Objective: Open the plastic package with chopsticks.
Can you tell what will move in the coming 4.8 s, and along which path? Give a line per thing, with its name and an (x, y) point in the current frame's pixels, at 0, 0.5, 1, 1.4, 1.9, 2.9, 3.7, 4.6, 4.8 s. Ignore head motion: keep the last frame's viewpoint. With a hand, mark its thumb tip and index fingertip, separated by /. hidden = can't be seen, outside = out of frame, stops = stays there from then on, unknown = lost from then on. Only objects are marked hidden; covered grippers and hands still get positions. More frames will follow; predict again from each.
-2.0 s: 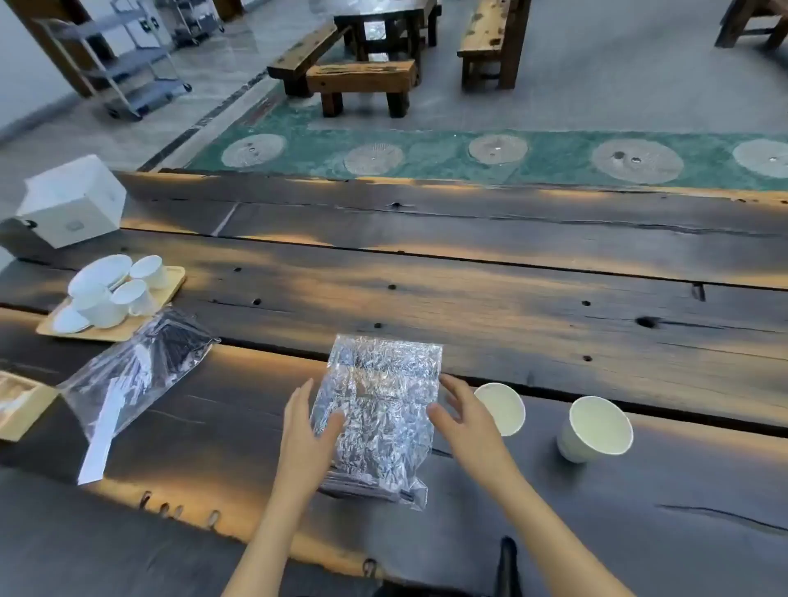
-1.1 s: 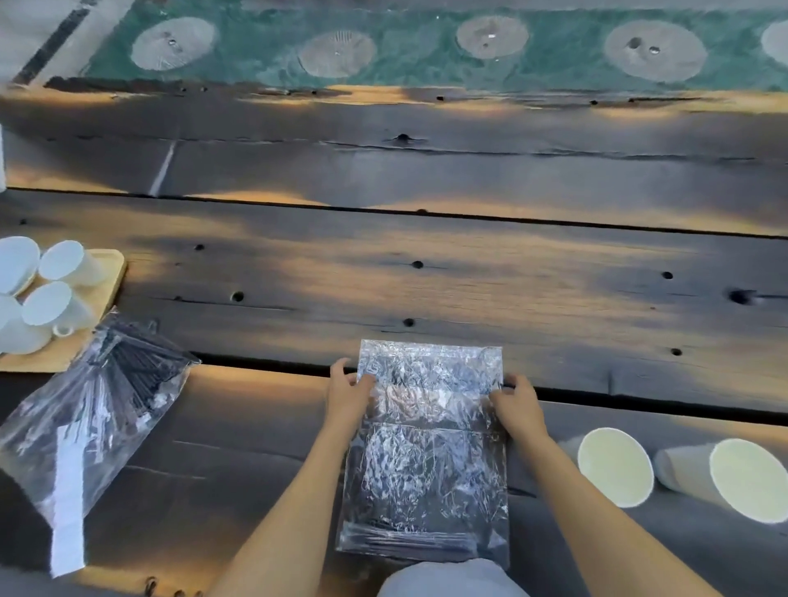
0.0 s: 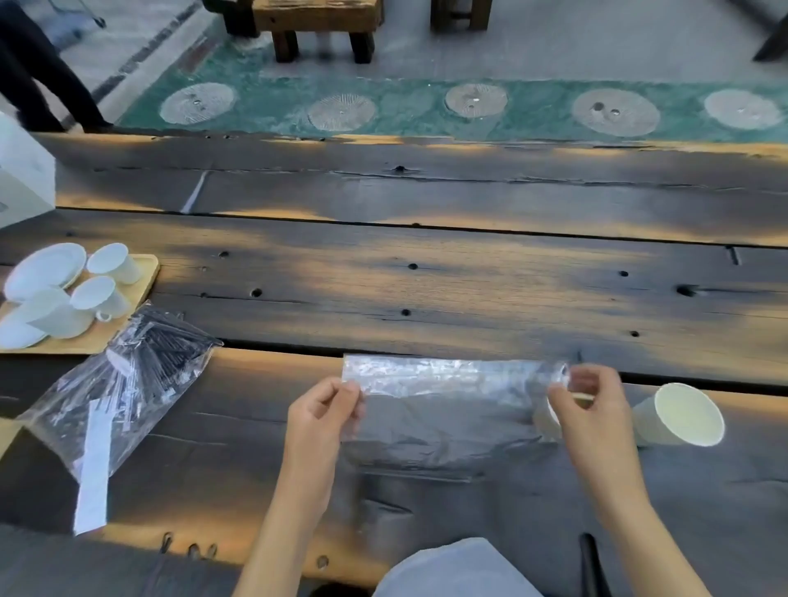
clear plastic package: (449, 412) (443, 423) (470, 498) (497, 524) (441, 452) (447, 454) (456, 410) (482, 356) (463, 369)
left hand: (353, 381)/(363, 409) (421, 408)/(421, 439) (416, 408)/(428, 426) (426, 444)/(424, 403) (379, 375)/(390, 385) (417, 369)/(409, 392) (343, 321)/(355, 308) (388, 393)/(389, 381) (379, 401)/(376, 387)
right hand: (550, 388)/(556, 381) (437, 401)/(426, 382) (428, 407)/(429, 414) (439, 403)/(448, 429) (580, 377)/(569, 341) (533, 385)/(535, 412) (573, 350)/(574, 383) outside/(728, 273) (649, 328)/(641, 290)

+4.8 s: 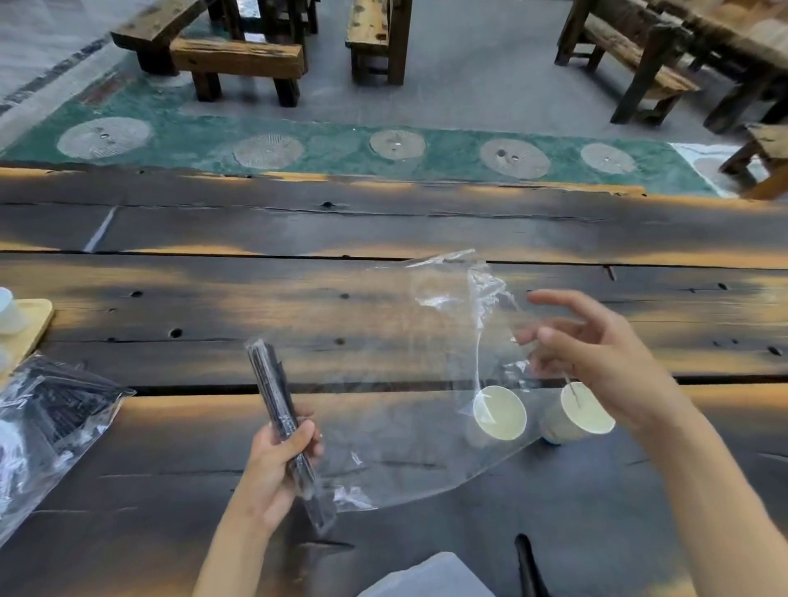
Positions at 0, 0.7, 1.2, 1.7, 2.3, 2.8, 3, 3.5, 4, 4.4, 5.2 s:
clear plastic package: (394, 388) (389, 420) (416, 445) (422, 452) (453, 455) (466, 457) (465, 458) (462, 459) (464, 461) (463, 455) (309, 424)
bunch of black chopsticks: (287, 425) (273, 424) (279, 424) (291, 418) (333, 430) (366, 436) (368, 437) (375, 437) (381, 436) (382, 428) (474, 322)
bunch of wrapped chopsticks: (287, 425) (271, 424) (277, 424) (292, 418) (333, 430) (367, 436) (368, 437) (376, 437) (381, 436) (383, 428) (479, 323)
left hand: (312, 429)/(309, 416) (296, 425)/(299, 434) (280, 413)/(305, 413) (288, 400)/(317, 409) (333, 415)/(333, 402) (355, 421)/(360, 426) (355, 426)/(356, 429) (352, 415)/(351, 418) (344, 378)/(343, 372) (308, 370)/(322, 375) (222, 470)/(208, 471)
right hand: (537, 331)/(527, 300) (499, 373)/(509, 384) (519, 349)/(439, 384) (402, 432)/(389, 371) (359, 422)/(355, 390) (345, 421)/(352, 417) (347, 426)/(354, 421) (347, 418)/(346, 419) (356, 415)/(364, 427) (365, 411)/(377, 420) (475, 313)/(472, 318)

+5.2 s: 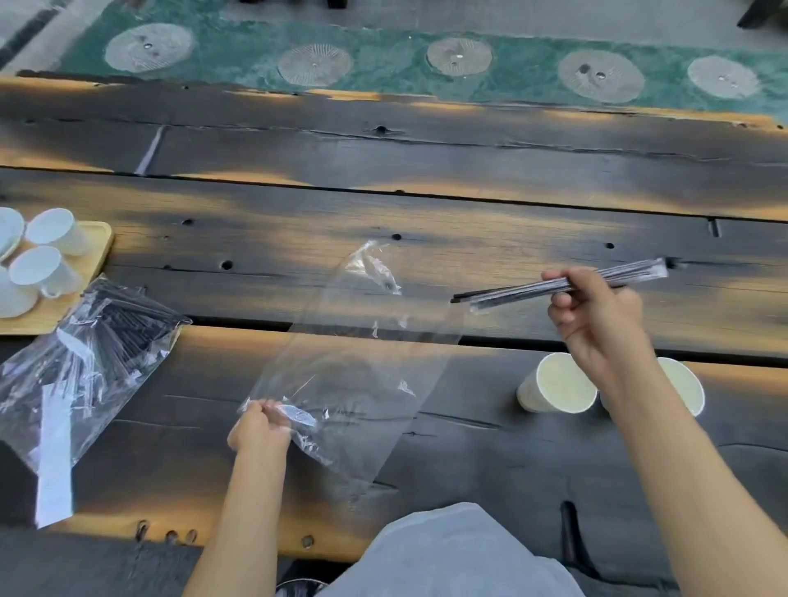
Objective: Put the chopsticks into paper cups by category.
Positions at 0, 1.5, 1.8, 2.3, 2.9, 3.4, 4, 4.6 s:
clear plastic package: (357, 369) (302, 366) stops
bunch of black chopsticks: (560, 284) (459, 409) (476, 418) (482, 402) (480, 400) (459, 375) (482, 354) (500, 370)
bunch of wrapped chopsticks: (566, 287) (439, 396) (439, 396) (450, 387) (467, 357) (507, 358) stops
left hand: (274, 406)/(262, 408) (404, 383)/(395, 372) (395, 389)/(396, 393) (455, 395)/(447, 396) (446, 393)/(443, 396) (459, 366)/(461, 385) (466, 371)/(479, 397) (475, 395)/(486, 418)
right hand: (562, 274)/(559, 280) (490, 415)/(489, 417) (479, 410)/(486, 411) (485, 409)/(489, 409) (476, 394)/(487, 404) (459, 365)/(452, 372) (466, 339)/(469, 342) (484, 351)/(482, 360)

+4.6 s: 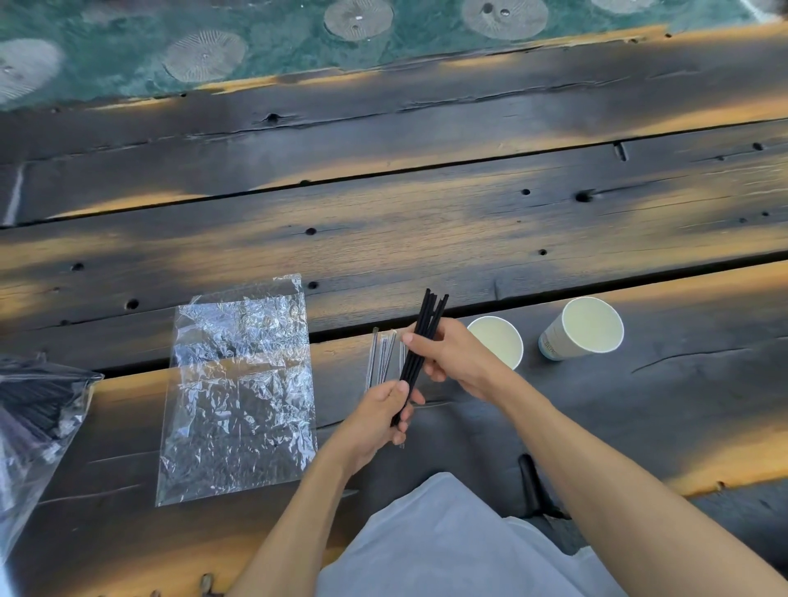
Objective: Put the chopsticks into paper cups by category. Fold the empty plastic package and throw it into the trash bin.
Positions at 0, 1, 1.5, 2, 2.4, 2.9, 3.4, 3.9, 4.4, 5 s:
clear plastic package: (239, 391) (239, 391) (239, 391) (239, 391) (239, 391) (239, 391) (239, 391) (239, 391) (239, 391) (301, 364)
bunch of black chopsticks: (420, 353) (511, 341) (495, 327) stops
bunch of wrapped chopsticks: (384, 363) (387, 375) (400, 365) (391, 378) (398, 394) (433, 363) (673, 304) (595, 327) (606, 328) (606, 328)
left hand: (406, 382)/(420, 402) (384, 392)/(358, 383) (381, 398)/(382, 395) (384, 410)/(381, 409) (399, 399)/(408, 415) (423, 398)/(429, 420) (407, 417)/(382, 365) (407, 423)/(385, 362) (288, 409)/(264, 386) (353, 414)/(338, 393)
right hand: (401, 337)/(403, 346) (514, 331)/(512, 338) (500, 309)/(492, 305) (415, 381)/(405, 384) (390, 360)/(394, 367) (422, 350)/(429, 363) (684, 291)/(686, 295) (620, 306)/(617, 310) (463, 293)/(451, 284) (388, 395)/(379, 388)

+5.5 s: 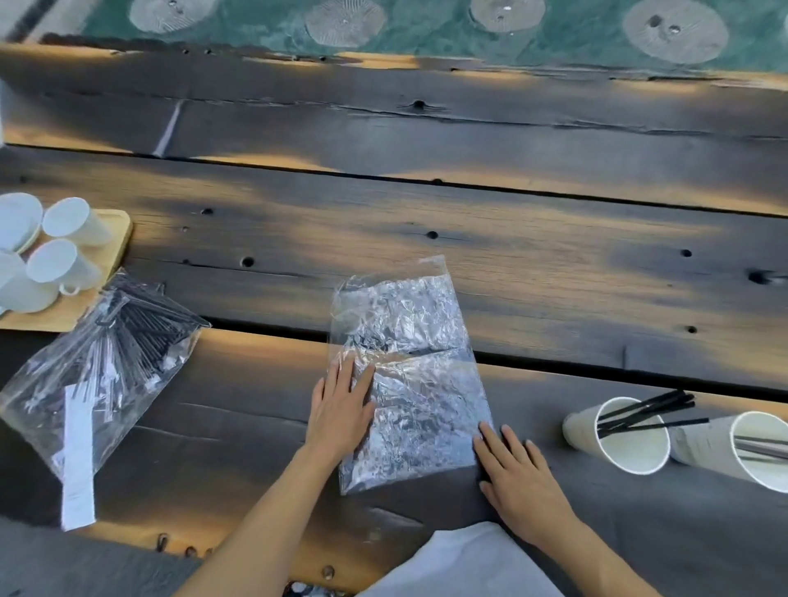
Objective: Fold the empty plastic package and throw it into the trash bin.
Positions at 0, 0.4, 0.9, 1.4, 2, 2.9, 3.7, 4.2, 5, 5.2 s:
clear plastic package: (406, 375) (416, 382) (423, 385) (426, 384) (431, 375) (422, 377) (423, 405) (422, 407) (419, 412) (418, 416)
left hand: (371, 396)/(368, 360) (325, 326)/(331, 287) (363, 302)/(350, 295) (336, 297)/(343, 291) (356, 310)/(350, 308) (342, 288)/(345, 287) (329, 408)/(339, 408) (346, 437)/(340, 439) (339, 435)/(343, 434) (336, 433)/(345, 432)
right hand: (488, 505)/(482, 451) (470, 455)/(453, 412) (480, 466)/(459, 418) (490, 462)/(466, 414) (493, 368)/(489, 349) (484, 283)/(484, 281) (518, 411)/(504, 396) (506, 438)/(508, 420) (501, 453)/(502, 440) (501, 451)/(508, 445)

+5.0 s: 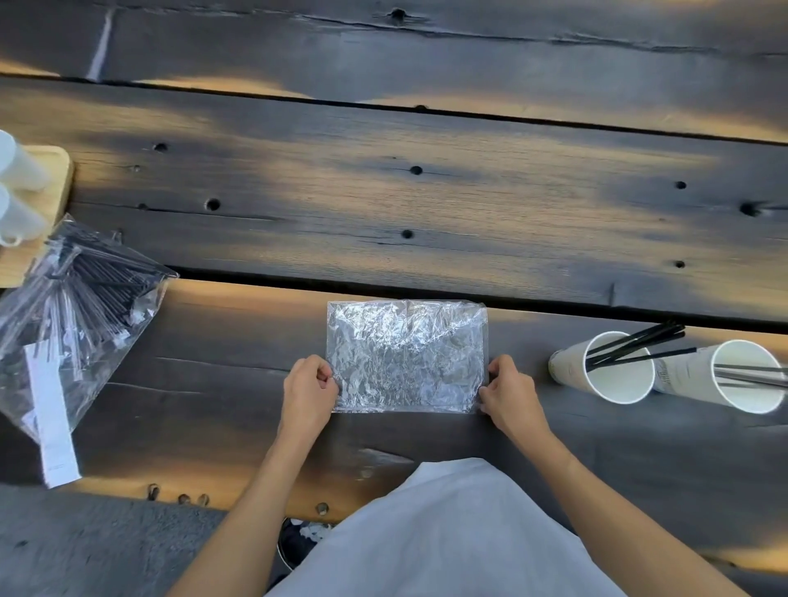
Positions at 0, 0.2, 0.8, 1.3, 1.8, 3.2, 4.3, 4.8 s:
clear plastic package: (406, 357) (406, 361) (411, 356) (413, 356) (413, 354) (406, 311) (410, 341) (393, 406)
left hand: (326, 382)/(330, 381) (322, 380)/(331, 379) (381, 347)/(375, 321) (378, 347)/(369, 319) (378, 342)/(370, 315) (357, 305)/(363, 298) (354, 314)/(352, 310) (341, 431)/(345, 424)
right hand: (489, 392)/(490, 379) (488, 390)/(495, 383) (455, 327)/(448, 321) (507, 313)/(499, 308) (490, 296)/(483, 297) (463, 298)/(461, 309) (455, 304)/(471, 299) (429, 342)/(430, 329)

